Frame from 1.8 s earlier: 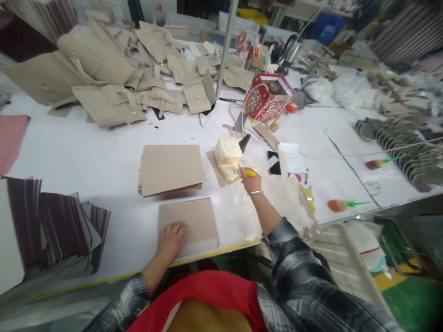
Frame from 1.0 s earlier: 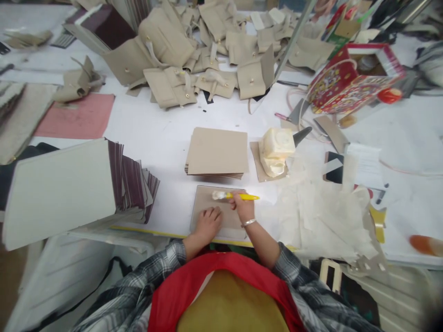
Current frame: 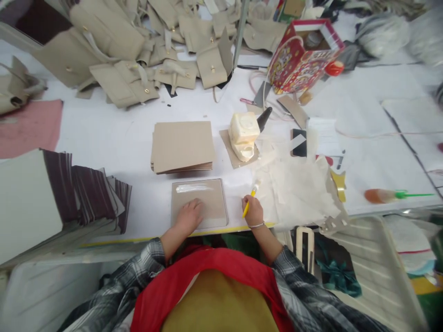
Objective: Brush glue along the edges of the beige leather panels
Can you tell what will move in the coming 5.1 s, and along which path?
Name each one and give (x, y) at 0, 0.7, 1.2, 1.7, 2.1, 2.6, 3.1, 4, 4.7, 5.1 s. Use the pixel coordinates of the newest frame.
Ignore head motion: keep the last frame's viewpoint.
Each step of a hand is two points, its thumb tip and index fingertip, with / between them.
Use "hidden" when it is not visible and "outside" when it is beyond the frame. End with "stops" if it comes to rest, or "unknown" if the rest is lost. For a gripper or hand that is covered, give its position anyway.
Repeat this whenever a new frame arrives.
yellow glue brush: (249, 202) (225, 190) (217, 185) (222, 182) (222, 182) (220, 185) (223, 184) (219, 190) (157, 211) (224, 206)
white reinforcement strip: hidden (196, 195) (193, 185) (194, 185) (195, 184) (196, 185) (196, 185) (196, 185) (196, 185) hidden
grey panel with dark edges: (24, 203) (24, 203) (24, 203) (24, 203) (24, 203) (24, 203) (24, 203) (24, 203) (102, 222) (196, 206)
left hand: (202, 216)/(203, 204) (183, 202)/(182, 201) (176, 186)/(176, 183) (178, 185)/(178, 183) (182, 195)/(182, 189) (186, 203)/(185, 191) (186, 203)/(185, 192) (90, 237)/(82, 231) (111, 268)/(123, 253) (182, 233)/(189, 225)
right hand: (243, 201)/(243, 200) (216, 190)/(220, 188) (211, 186)/(212, 185) (212, 183)/(218, 180) (214, 183)/(219, 179) (215, 185)/(218, 181) (217, 185)/(221, 180) (210, 193)/(210, 184) (145, 221)/(149, 213) (218, 207)/(219, 207)

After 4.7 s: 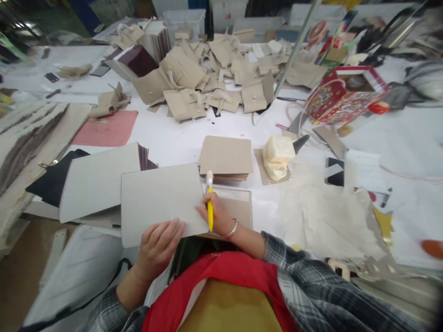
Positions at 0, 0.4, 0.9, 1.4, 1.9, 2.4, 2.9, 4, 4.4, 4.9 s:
yellow glue brush: (210, 203) (253, 217) (277, 174) (220, 131) (265, 151) (281, 192) (267, 217) (256, 214) (257, 214) (260, 207)
grey panel with dark edges: (163, 203) (227, 211) stops
beige leather panel: (226, 155) (226, 155) (226, 155) (226, 155) (226, 155) (228, 155) (230, 208) (226, 206) stops
left hand: (172, 238)/(184, 228) (213, 232)/(219, 227) (227, 212)/(227, 211) (231, 180)/(234, 167) (230, 175)/(232, 165) (227, 177)/(226, 174) (206, 213)/(207, 213) (208, 209)/(203, 215) (208, 208)/(203, 214) (205, 209)/(201, 211)
right hand: (200, 208)/(204, 203) (248, 217)/(247, 217) (271, 172)/(265, 169) (216, 131)/(216, 136) (262, 147)/(260, 153) (277, 184)/(274, 184) (259, 216)/(261, 215) (250, 215)/(249, 216) (251, 215)/(250, 216) (249, 214)/(254, 212)

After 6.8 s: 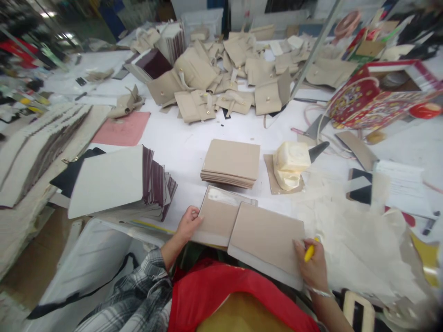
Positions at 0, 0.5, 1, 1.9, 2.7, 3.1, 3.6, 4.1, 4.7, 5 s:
yellow glue brush: (311, 249) (312, 243) (312, 237) (266, 217) (255, 235) (254, 223) (253, 223) (253, 223) (259, 216) (227, 199)
beige panel with grey backing: (220, 219) (210, 139) (177, 145) stops
white reinforcement strip: (230, 197) (194, 118) (166, 145) stops
grey panel with dark edges: (263, 265) (261, 252) (259, 240) (229, 238) stops
beige leather panel: (268, 238) (267, 231) (265, 224) (232, 216) stops
left hand: (205, 217)/(198, 215) (176, 158)/(176, 155) (184, 178)/(184, 178) (210, 221)/(205, 220) (220, 240)/(224, 228) (208, 218)/(209, 214) (209, 215)/(208, 214) (210, 213)/(208, 215) (223, 231)/(228, 228) (222, 232)/(227, 227)

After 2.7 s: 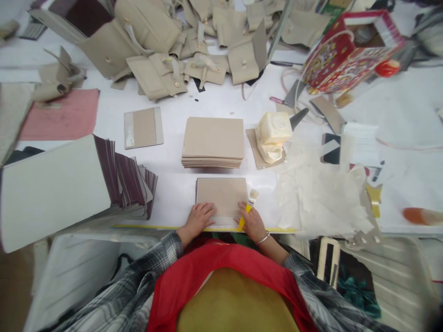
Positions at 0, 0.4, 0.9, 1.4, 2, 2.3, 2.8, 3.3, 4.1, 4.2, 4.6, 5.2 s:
yellow glue brush: (247, 210) (245, 200) (244, 200) (244, 200) (250, 193) (215, 182) (297, 209) (280, 202) (289, 209) (287, 205) (267, 195) (247, 182)
white reinforcement strip: hidden hidden hidden hidden hidden hidden hidden hidden (273, 207) (267, 211) (236, 199) (221, 183)
left hand: (214, 223)/(216, 211) (199, 205)/(199, 200) (199, 202)/(197, 200) (199, 199)/(197, 202) (215, 215)/(220, 210) (215, 215)/(219, 209) (216, 216)/(220, 210) (219, 215)/(220, 209) (267, 215)/(261, 212) (264, 213)/(256, 217) (227, 206)/(224, 206) (205, 183)/(201, 189)
right hand: (238, 218)/(238, 213) (234, 206)/(237, 201) (233, 205)/(234, 202) (234, 205)/(235, 202) (244, 190)/(240, 188) (213, 179)/(213, 181) (288, 202)/(286, 196) (274, 206)/(271, 203) (279, 207)/(281, 202) (272, 207)/(279, 200) (257, 194)/(260, 191) (239, 182)/(243, 178)

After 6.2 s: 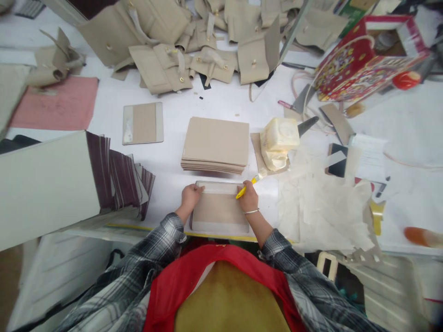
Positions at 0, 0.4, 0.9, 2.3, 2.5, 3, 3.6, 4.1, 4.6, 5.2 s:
yellow glue brush: (248, 187) (239, 194) (236, 204) (226, 132) (205, 121) (269, 119) (310, 200) (271, 205) (254, 203) (248, 200)
grey panel with dark edges: (45, 184) (45, 184) (33, 190) (219, 228) stops
beige leather panel: (216, 141) (216, 141) (216, 141) (216, 141) (216, 141) (216, 141) (216, 139) (224, 189) (221, 205) (217, 203)
left hand: (203, 187)/(198, 193) (205, 201)/(205, 190) (72, 232)/(50, 211) (230, 178)/(229, 161) (227, 175)/(226, 157) (226, 164)/(224, 158) (219, 160)/(223, 160) (207, 212)/(198, 198) (194, 215)/(194, 219) (194, 212)/(193, 219)
right hand: (239, 187)/(243, 182) (237, 199)/(235, 192) (222, 212)/(223, 202) (220, 126)/(219, 136) (197, 110)/(201, 121) (265, 113)/(260, 121) (300, 195)/(296, 182) (260, 202)/(264, 198) (246, 206)/(245, 204) (242, 203)/(243, 202)

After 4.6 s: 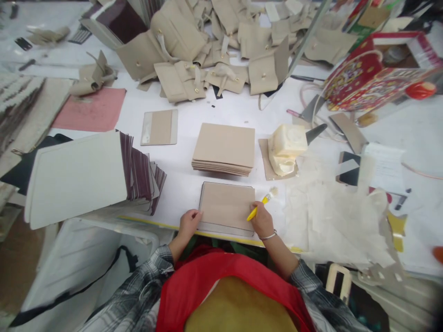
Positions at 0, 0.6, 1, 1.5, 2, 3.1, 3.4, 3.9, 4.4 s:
yellow glue brush: (260, 206) (255, 202) (255, 201) (265, 196) (223, 188) (293, 203) (290, 209) (259, 192) (257, 191)
white reinforcement strip: hidden hidden hidden hidden hidden (276, 201) (260, 213) (228, 190) (227, 188)
left hand: (201, 212)/(201, 217) (201, 210)/(199, 217) (201, 210)/(199, 217) (199, 210)/(195, 212) (219, 215)/(223, 208) (232, 217)/(233, 204) (253, 225)/(249, 221) (211, 189)/(207, 188) (209, 187)/(204, 183)
right hand: (252, 208)/(252, 206) (249, 205)/(249, 204) (249, 205)/(249, 203) (250, 201)/(261, 198) (220, 185)/(217, 186) (283, 200)/(285, 198) (271, 211)/(281, 205) (248, 193)/(253, 190) (247, 191)/(251, 188)

